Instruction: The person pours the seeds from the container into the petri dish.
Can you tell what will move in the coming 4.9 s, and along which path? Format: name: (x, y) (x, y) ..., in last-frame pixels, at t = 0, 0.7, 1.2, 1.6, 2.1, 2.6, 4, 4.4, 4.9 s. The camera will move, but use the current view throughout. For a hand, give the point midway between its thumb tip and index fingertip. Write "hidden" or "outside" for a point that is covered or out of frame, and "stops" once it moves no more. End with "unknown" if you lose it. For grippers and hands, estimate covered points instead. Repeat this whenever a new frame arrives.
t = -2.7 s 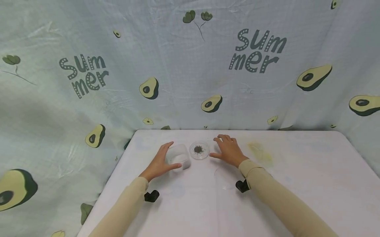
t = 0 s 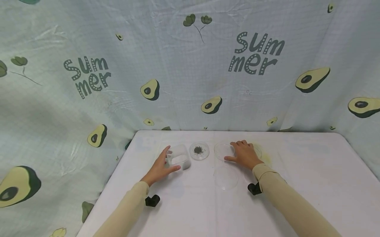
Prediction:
translucent plastic seed container: (178, 158) (178, 158) (179, 157) (178, 153) (180, 150) (184, 147) (193, 143) (196, 141) (198, 140)
left hand: (172, 156) (173, 156) (173, 155) (173, 152) (175, 149) (179, 147) (189, 142) (191, 140) (195, 140)

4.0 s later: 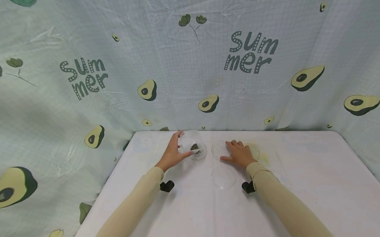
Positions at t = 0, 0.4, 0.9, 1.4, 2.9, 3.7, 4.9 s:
translucent plastic seed container: (191, 142) (193, 141) (195, 140) (199, 141) (205, 142) (208, 142) (210, 141)
left hand: (186, 142) (188, 140) (192, 139) (195, 139) (203, 139) (208, 141) (212, 140)

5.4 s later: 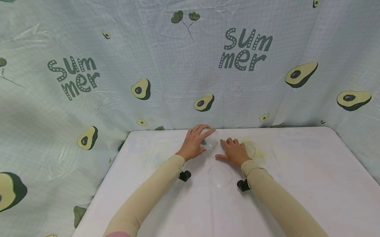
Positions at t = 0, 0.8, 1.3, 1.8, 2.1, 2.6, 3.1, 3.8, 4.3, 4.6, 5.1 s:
left hand: (209, 140) (210, 140) (210, 140) (210, 139) (210, 139) (211, 139) (210, 138) (211, 138) (208, 138) (206, 139) (200, 139)

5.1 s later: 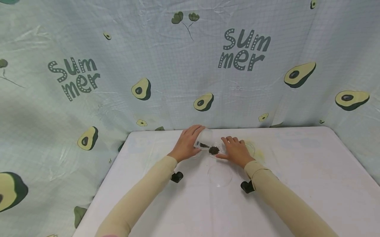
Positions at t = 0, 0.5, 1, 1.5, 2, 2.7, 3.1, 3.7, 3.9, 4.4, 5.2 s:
translucent plastic seed container: (202, 139) (197, 139) (191, 140) (184, 142) (180, 143) (174, 148) (173, 150) (173, 153) (172, 154) (171, 156) (169, 156)
clear petri dish lid: (220, 174) (220, 174) (220, 174) (220, 174) (220, 174) (220, 174) (220, 174) (220, 174) (221, 173) (220, 169) (219, 155)
left hand: (200, 138) (195, 138) (188, 140) (180, 140) (177, 142) (172, 148) (170, 149) (170, 152) (168, 152) stops
right hand: (216, 147) (216, 148) (215, 150) (214, 151) (213, 152) (212, 157) (212, 162) (213, 173) (214, 174) (214, 169) (214, 156)

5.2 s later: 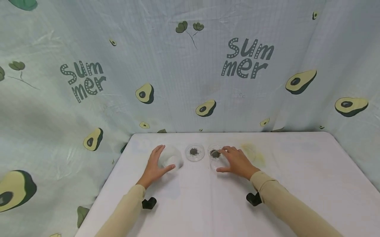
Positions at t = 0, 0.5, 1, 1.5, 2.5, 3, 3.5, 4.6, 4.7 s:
clear petri dish lid: (220, 160) (219, 156) (218, 153) stops
right hand: (215, 161) (214, 157) (213, 154) stops

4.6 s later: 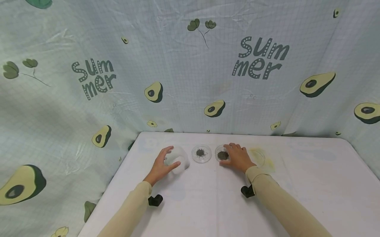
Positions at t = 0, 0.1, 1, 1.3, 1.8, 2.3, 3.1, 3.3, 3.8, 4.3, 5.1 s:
translucent plastic seed container: (177, 159) (177, 159) (177, 159) (176, 158) (178, 155) (185, 152) (195, 150) (196, 149) (201, 148) (203, 147) (211, 145)
left hand: (174, 154) (174, 154) (172, 158) (171, 156) (174, 154) (181, 152) (191, 150) (192, 149) (196, 148) (198, 147) (207, 145)
right hand: (220, 155) (220, 155) (220, 155) (219, 154) (223, 153) (235, 152) (251, 153) (252, 154) stops

